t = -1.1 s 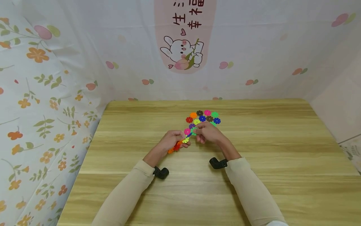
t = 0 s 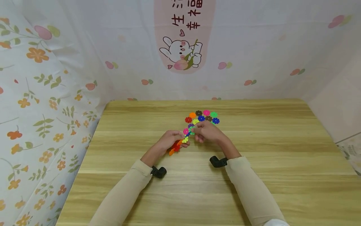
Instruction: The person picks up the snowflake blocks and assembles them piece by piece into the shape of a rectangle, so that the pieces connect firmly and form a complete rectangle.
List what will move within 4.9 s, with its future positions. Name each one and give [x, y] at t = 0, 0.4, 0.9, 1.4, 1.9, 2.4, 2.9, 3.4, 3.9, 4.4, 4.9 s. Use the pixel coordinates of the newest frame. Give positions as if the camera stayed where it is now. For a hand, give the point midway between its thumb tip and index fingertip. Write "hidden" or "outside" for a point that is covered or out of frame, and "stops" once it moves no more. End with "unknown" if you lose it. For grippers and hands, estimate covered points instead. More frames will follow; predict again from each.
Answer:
green snowflake block: [192, 131] [190, 127] [185, 124] [182, 124] [182, 125] [182, 125] [182, 124] [183, 125] [185, 127] [183, 125] [182, 125]
right hand: [196, 134] [196, 127] [206, 120] [212, 120] [213, 122] [213, 124] [212, 125] [214, 128] [213, 126] [212, 126] [209, 122]

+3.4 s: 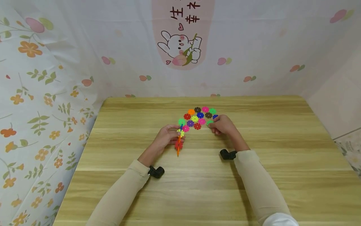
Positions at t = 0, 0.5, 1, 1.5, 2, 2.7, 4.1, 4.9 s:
green snowflake block: [182, 122] [184, 124] [182, 122] [181, 122] [183, 121] [188, 122] [189, 125] [185, 124]
green snowflake block: [210, 122] [210, 122] [208, 122] [206, 117] [202, 115] [195, 117] [193, 119] [187, 117]
left hand: [182, 131] [182, 132] [180, 134] [182, 130] [185, 127] [187, 128] [190, 129] [185, 129]
right hand: [213, 125] [213, 123] [211, 123] [208, 119] [204, 118] [198, 118] [196, 122] [193, 119]

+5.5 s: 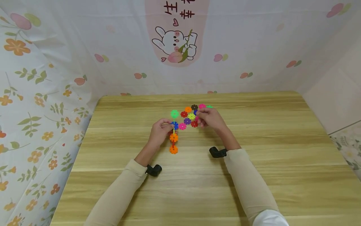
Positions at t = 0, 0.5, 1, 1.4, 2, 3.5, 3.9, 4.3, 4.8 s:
blue snowflake block: [213, 114] [213, 114] [213, 114] [212, 114] [213, 115] [198, 114] [191, 116] [185, 117] [180, 118]
right hand: [199, 113] [208, 111] [215, 111] [215, 113] [215, 117] [201, 117] [194, 117] [189, 119] [184, 119]

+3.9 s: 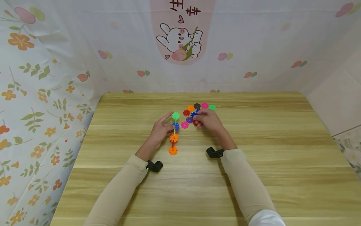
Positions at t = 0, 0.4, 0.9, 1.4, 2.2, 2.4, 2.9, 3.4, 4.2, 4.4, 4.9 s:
blue snowflake block: [194, 115] [189, 116] [184, 116] [184, 117] [183, 118] [183, 118] [181, 120] stops
right hand: [197, 116] [191, 118] [187, 118] [186, 119] [185, 120] [185, 120] [184, 122] [183, 122] [187, 121] [186, 123] [186, 125]

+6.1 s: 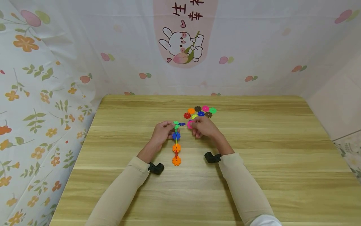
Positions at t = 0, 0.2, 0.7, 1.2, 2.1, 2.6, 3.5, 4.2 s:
right hand: [193, 126] [192, 126] [190, 124] [188, 125] [187, 123] [187, 123] [197, 117] [200, 122]

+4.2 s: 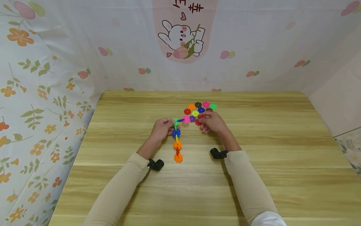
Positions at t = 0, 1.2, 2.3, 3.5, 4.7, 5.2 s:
multicolored snowflake block chain: [177, 139] [177, 140] [177, 140] [177, 141] [180, 146] [178, 146]
green snowflake block: [176, 127] [176, 127] [177, 128] [176, 128] [176, 135] [174, 135]
green snowflake block: [175, 121] [175, 121] [176, 122] [176, 122] [175, 130] [173, 130]
blue snowflake block: [180, 121] [181, 120] [181, 120] [181, 122] [179, 127] [177, 127]
pink snowflake block: [187, 119] [186, 120] [187, 120] [187, 121] [185, 124] [182, 125]
red snowflake block: [198, 122] [199, 123] [199, 118] [194, 118] [191, 121] [188, 122]
right hand: [200, 118] [201, 125] [200, 120] [195, 121] [192, 123] [189, 124]

